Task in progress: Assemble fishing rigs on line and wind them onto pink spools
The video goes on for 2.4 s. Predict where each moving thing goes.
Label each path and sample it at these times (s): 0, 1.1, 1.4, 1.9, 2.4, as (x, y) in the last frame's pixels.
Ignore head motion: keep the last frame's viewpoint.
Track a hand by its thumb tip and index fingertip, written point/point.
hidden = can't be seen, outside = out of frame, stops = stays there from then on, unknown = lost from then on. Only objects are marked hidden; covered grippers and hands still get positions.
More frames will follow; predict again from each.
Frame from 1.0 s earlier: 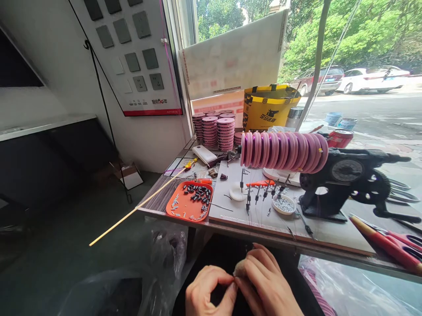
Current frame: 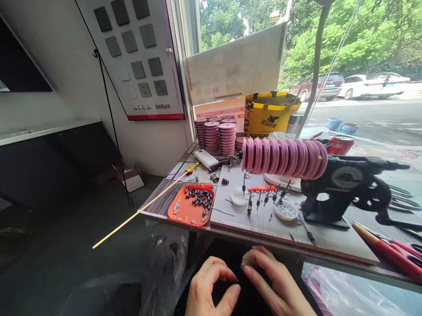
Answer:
thin fishing line with small black fittings: (239, 275) (235, 271) (234, 267) (235, 263) (237, 238)
left hand: (238, 287)/(236, 288) (230, 274)/(229, 283) (227, 266)/(226, 276) (231, 262)/(229, 270) (232, 236)/(230, 244)
right hand: (245, 268)/(248, 278) (240, 272)/(241, 279) (242, 266)/(244, 278) (243, 267)/(240, 266) (246, 245)/(243, 244)

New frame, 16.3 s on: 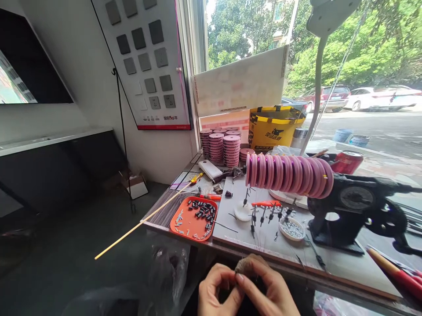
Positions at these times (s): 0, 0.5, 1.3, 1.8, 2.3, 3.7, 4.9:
thin fishing line with small black fittings: (235, 275) (233, 282) (227, 277) (226, 276) (223, 263) (222, 271) (223, 277)
small silver swivel: hidden hidden hidden hidden hidden (213, 267) (221, 277)
left hand: (241, 283)/(238, 286) (232, 285)/(232, 290) (218, 280)/(223, 288) (215, 279)/(220, 286) (187, 231)/(191, 234) (216, 268)/(205, 266) (225, 275)/(209, 270)
right hand: (237, 274)/(239, 285) (241, 278)/(238, 289) (234, 277)/(234, 287) (234, 276)/(233, 285) (230, 264)/(232, 277) (228, 270)/(229, 280) (225, 277)/(228, 287)

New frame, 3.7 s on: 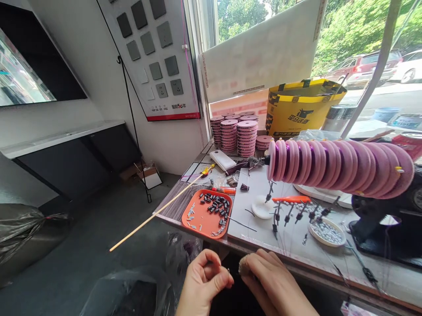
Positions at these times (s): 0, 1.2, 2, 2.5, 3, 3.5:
thin fishing line with small black fittings: (239, 273) (240, 281) (245, 259) (246, 236) (250, 236) (250, 235)
small silver swivel: (229, 271) (239, 282) hidden hidden hidden hidden
left hand: (232, 274)/(219, 268) (243, 282)/(224, 272) (240, 258)/(241, 273) (236, 240)/(242, 240) (246, 269)/(254, 277) (243, 265)/(250, 273)
right hand: (246, 272)/(247, 285) (243, 282)/(247, 292) (255, 258)/(257, 274) (260, 237)/(261, 247) stops

